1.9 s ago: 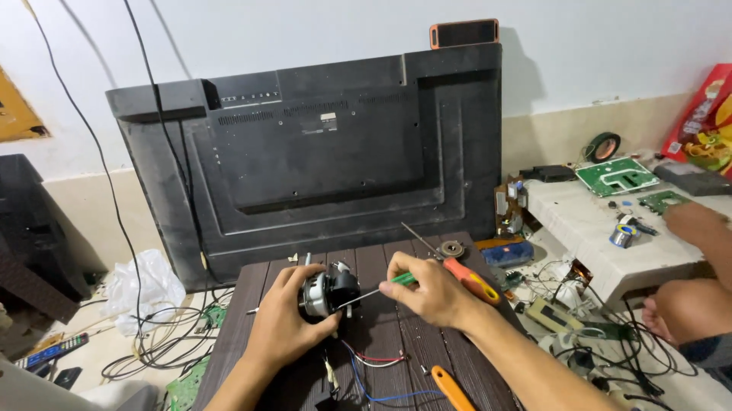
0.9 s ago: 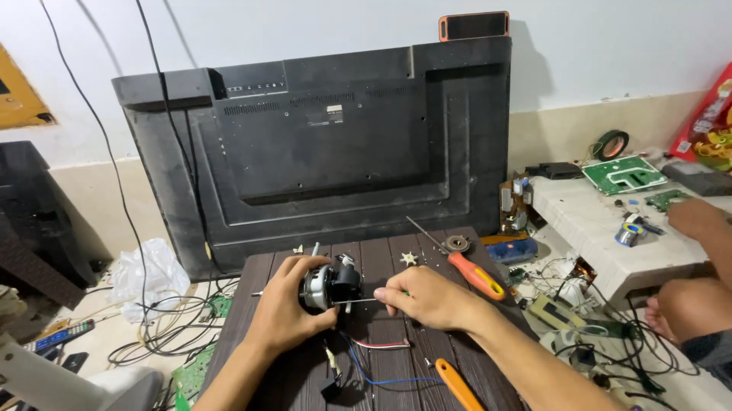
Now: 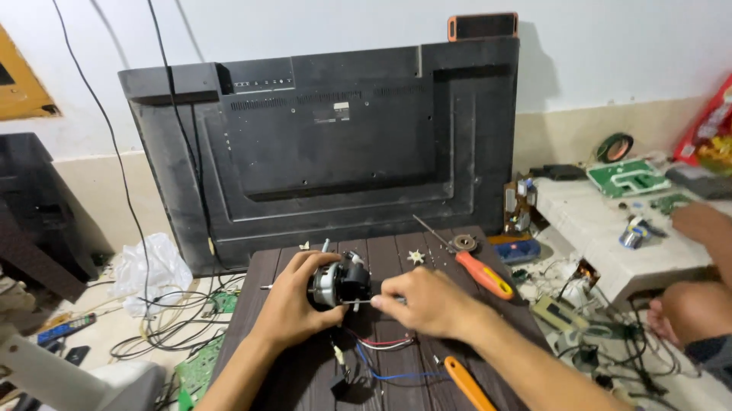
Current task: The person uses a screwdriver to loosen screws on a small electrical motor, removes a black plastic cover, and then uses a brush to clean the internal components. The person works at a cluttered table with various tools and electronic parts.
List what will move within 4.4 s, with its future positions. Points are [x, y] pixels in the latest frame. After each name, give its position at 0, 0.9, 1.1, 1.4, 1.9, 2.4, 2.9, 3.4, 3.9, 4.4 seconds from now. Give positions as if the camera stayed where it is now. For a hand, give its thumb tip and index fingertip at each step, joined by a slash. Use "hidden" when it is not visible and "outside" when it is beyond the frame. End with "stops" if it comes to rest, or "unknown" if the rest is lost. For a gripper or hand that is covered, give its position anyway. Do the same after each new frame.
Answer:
small electric fan motor with wires: [339, 284] [317, 262] [327, 267] [343, 274] [339, 285] [341, 293] stops
green-handled screwdriver: [373, 300] [427, 319] [419, 321] [413, 306] [449, 242] [429, 264] [401, 294] [394, 294] [386, 288] [388, 281]
small metal screw: [437, 360] [440, 363] [435, 362] [431, 337] [424, 297] [417, 256] [368, 293] [363, 294] [363, 294] hidden
left hand: [340, 310]/[341, 261] [339, 279]/[305, 238] [351, 287]/[317, 243] [358, 303]/[336, 250] [336, 309]/[326, 241] [340, 323]/[332, 250] [319, 315]/[337, 258] [333, 303]/[339, 255] [333, 300]/[340, 257] [336, 293]/[342, 263]
right hand: [374, 300]/[401, 313] [442, 370]/[454, 350] [433, 367]/[441, 353] [438, 334]/[438, 336] [437, 238]/[437, 239] [404, 261]/[397, 252] [373, 297]/[369, 288] [366, 299]/[363, 293] [360, 296]/[366, 290] [360, 297]/[366, 291]

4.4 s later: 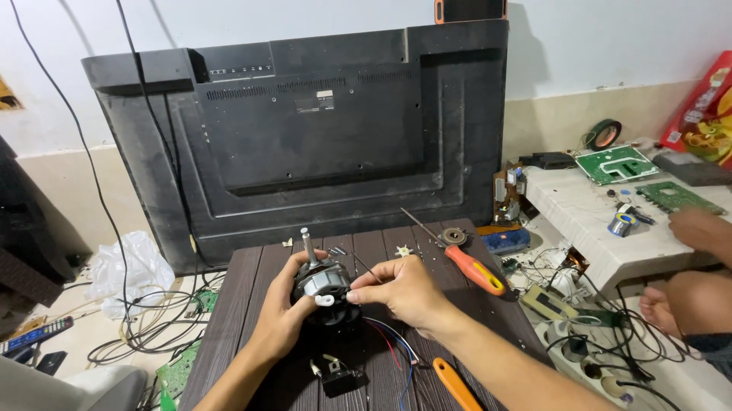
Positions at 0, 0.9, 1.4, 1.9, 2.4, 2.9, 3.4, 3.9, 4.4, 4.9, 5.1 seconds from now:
small electric fan motor with wires: [325, 291] [315, 290] [307, 289] [307, 289] [310, 288] [309, 285] [312, 282] [315, 283] [319, 286] stops
green-handled screwdriver: [376, 277] [375, 283] [380, 277] [373, 290] [354, 281] [374, 267] [377, 256] [389, 255] stops
left hand: [321, 294]/[327, 262] [314, 279]/[305, 262] [303, 281]/[286, 267] [303, 279]/[285, 266] [307, 281]/[289, 266] [310, 282]/[308, 250] [311, 283]/[305, 253] [323, 301]/[311, 256] [333, 310]/[311, 271] [336, 309]/[324, 262] [335, 310]/[328, 265]
right hand: [347, 296]/[353, 289] [366, 288]/[364, 279] [374, 280]/[376, 286] [367, 291]/[368, 295] [362, 286]/[361, 283] [370, 274]/[363, 266] [387, 263]/[385, 250] [391, 242]/[398, 266] [400, 247]/[397, 247] [392, 253]/[403, 252] [395, 246]/[402, 261]

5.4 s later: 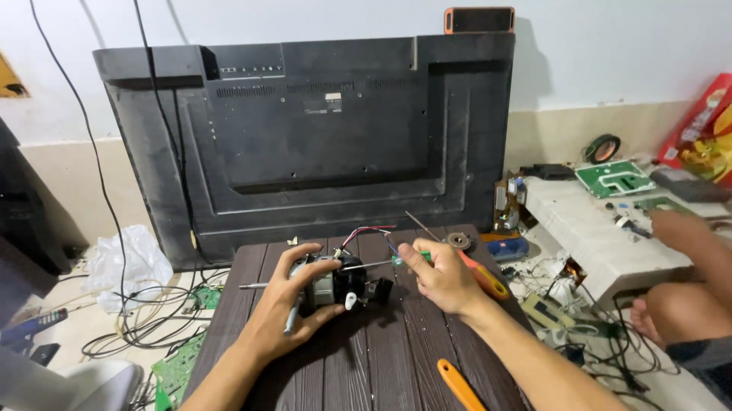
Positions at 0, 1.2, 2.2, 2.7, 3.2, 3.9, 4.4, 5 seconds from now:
small electric fan motor with wires: [331, 284] [329, 283] [326, 286] [327, 291] [326, 291] [327, 299] [327, 294] [328, 278]
green-handled screwdriver: [398, 259] [396, 259] [386, 274] [380, 279] [371, 280] [367, 287] [364, 283] [392, 266]
left hand: [341, 309]/[339, 267] [340, 306]/[335, 264] [336, 310]/[337, 271] [332, 312]/[334, 273] [328, 313]/[333, 274] [335, 321]/[341, 283] [331, 319]/[335, 271] [340, 303]/[318, 242]
right hand: [402, 247]/[425, 270] [392, 259]/[399, 266] [386, 272]/[404, 296] [381, 282]/[409, 286] [376, 281]/[394, 286] [372, 288]/[408, 304] [369, 284]/[393, 296] [379, 270]/[389, 274]

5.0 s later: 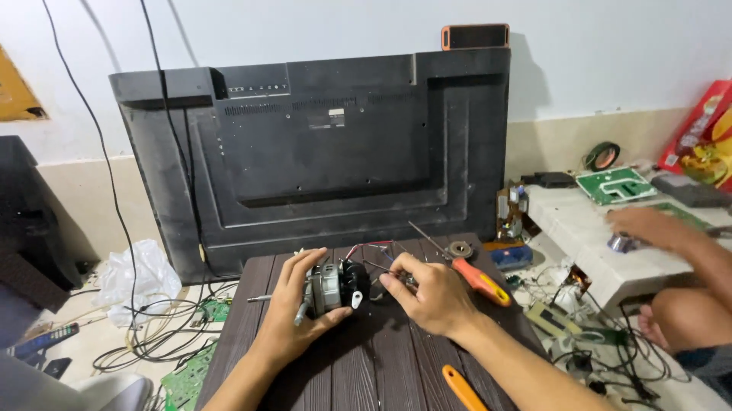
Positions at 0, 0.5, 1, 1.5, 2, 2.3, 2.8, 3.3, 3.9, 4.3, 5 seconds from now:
small electric fan motor with wires: [335, 287] [351, 297] [349, 293] [351, 294] [348, 289] [351, 288] [352, 293] [352, 294] stops
green-handled screwdriver: [397, 274] [382, 296] [375, 311] [377, 313] [373, 307] [379, 303] [381, 318] [400, 299] [396, 306] [404, 305] [405, 303]
left hand: [348, 311]/[325, 252] [361, 321]/[350, 268] [335, 333]/[333, 254] [342, 340]/[332, 251] [356, 341]/[326, 247] [358, 358]/[329, 250] [346, 311]/[339, 249] [357, 323]/[337, 255] [359, 320]/[348, 265] [356, 319]/[344, 264] [353, 320]/[334, 257]
right hand: [384, 278]/[394, 283] [365, 321]/[388, 308] [362, 319]/[383, 319] [360, 320]/[385, 324] [366, 312]/[388, 319] [368, 309]/[388, 314] [360, 326]/[387, 322] [368, 309]/[376, 268] [372, 314]/[375, 277] [375, 315]/[377, 277] [390, 302]/[378, 275]

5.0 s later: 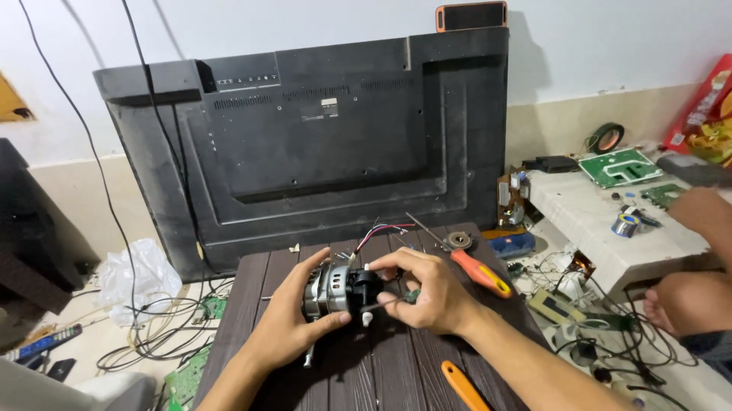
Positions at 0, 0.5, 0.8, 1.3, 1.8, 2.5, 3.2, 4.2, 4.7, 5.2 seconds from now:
small electric fan motor with wires: [340, 290] [344, 293] [348, 295] [349, 281] [348, 278] [348, 280] [345, 280] [349, 283] [348, 279] [345, 277]
green-handled screwdriver: [400, 299] [384, 266] [389, 266] [395, 283] [389, 284] [393, 288] [382, 284] [377, 297] [382, 276] [399, 278]
left hand: [347, 317]/[327, 252] [352, 327]/[333, 263] [345, 328]/[334, 258] [327, 303]/[327, 249] [340, 322]/[331, 250] [341, 323]/[332, 253] [355, 329]/[333, 253] [356, 329]/[332, 254] [307, 268]/[308, 243] [301, 284]/[301, 271]
right hand: [385, 299]/[372, 271] [390, 275]/[370, 270] [382, 282]/[378, 282] [377, 288]/[376, 288] [375, 291]/[373, 288] [374, 292]/[377, 295] [373, 292]/[368, 287] [393, 292]/[380, 294] [395, 282]/[376, 269] [374, 296]/[370, 257]

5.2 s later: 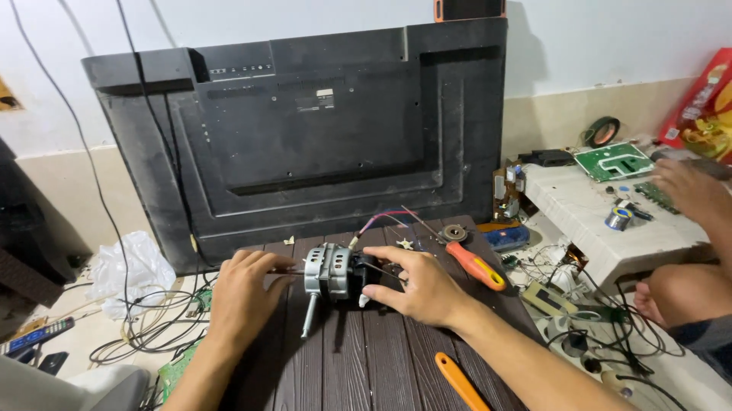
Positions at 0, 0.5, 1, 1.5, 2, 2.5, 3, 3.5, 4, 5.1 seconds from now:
small electric fan motor with wires: [337, 272] [338, 271] [338, 270] [338, 270] [337, 272] [333, 285] [333, 290] [339, 291] [338, 279] [342, 283]
green-handled screwdriver: [391, 273] [392, 271] [391, 271] [391, 271] [391, 274] [389, 285] [377, 301] [438, 254] [428, 324] [428, 324]
left hand: [292, 278]/[293, 265] [293, 279]/[294, 272] [289, 276]/[287, 277] [288, 281]/[285, 272] [291, 279]/[294, 263] [288, 269]/[298, 246] [298, 289]/[302, 265] [317, 298]/[320, 268] [327, 312]/[320, 248] [323, 310]/[324, 260]
right hand: [367, 290]/[362, 251] [363, 291]/[362, 248] [364, 292]/[362, 246] [365, 292]/[362, 247] [361, 299]/[362, 251] [368, 291]/[358, 284] [364, 307]/[364, 308] [444, 191]/[397, 224] [395, 302]/[396, 299] [392, 263]/[389, 267]

